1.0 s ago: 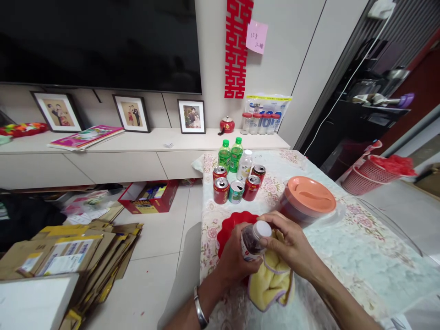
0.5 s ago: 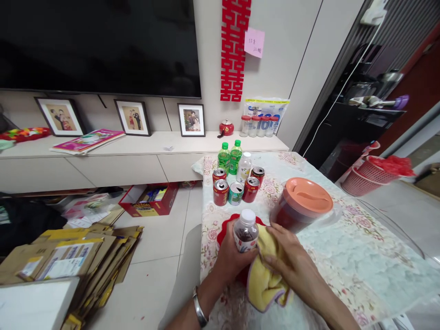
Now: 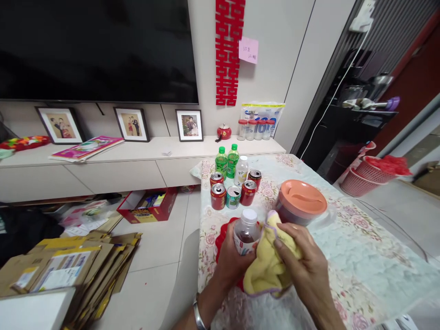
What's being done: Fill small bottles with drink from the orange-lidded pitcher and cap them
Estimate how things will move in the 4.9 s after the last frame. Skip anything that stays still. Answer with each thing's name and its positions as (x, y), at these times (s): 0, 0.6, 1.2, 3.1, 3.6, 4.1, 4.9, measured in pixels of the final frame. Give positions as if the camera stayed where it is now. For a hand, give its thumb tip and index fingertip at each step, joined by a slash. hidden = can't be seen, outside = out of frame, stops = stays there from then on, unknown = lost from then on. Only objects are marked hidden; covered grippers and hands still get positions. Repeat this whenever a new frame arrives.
wide clear bottle with white cap and white label: (246, 235) (251, 236) (258, 233) (247, 214) (243, 219) (253, 228) (256, 228)
yellow cloth: (270, 261) (270, 268) (280, 260) hidden (257, 269) (262, 264) (267, 260)
left hand: (260, 251)/(245, 225) (271, 257)/(254, 226) (274, 246)/(260, 220) (263, 222)/(248, 210) (258, 233)/(246, 221) (260, 239)/(254, 228) (274, 252)/(256, 225)
right hand: (278, 241)/(275, 229) (271, 226)/(264, 226) (276, 216)/(272, 215) unknown

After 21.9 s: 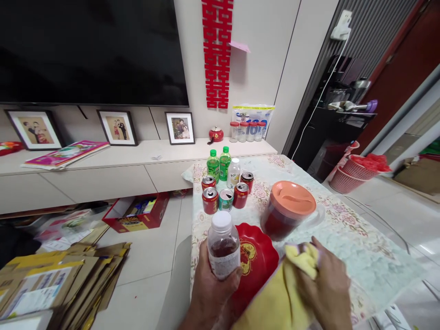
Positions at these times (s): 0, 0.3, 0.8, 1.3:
wide clear bottle with white cap and white label: (223, 248) (229, 248) (238, 252) (252, 262)
left hand: (238, 264)/(221, 243) (244, 266)/(226, 243) (253, 271)/(235, 241) (257, 281)/(245, 243)

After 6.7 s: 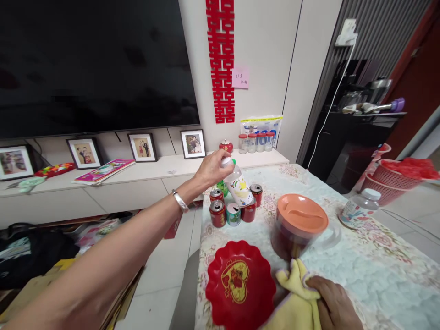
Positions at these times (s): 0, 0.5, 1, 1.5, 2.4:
small clear bottle with yellow-and-white label: (238, 185) (236, 264) (242, 244) (245, 242) (248, 239)
left hand: (231, 167)/(231, 160) (237, 247)/(243, 233) (243, 231)/(247, 219) (248, 232)/(252, 218) (258, 239)/(252, 224)
right hand: (320, 295)/(308, 284) (320, 295)/(308, 285) (321, 296)/(307, 284) (321, 296)/(307, 284) (243, 229)/(250, 225)

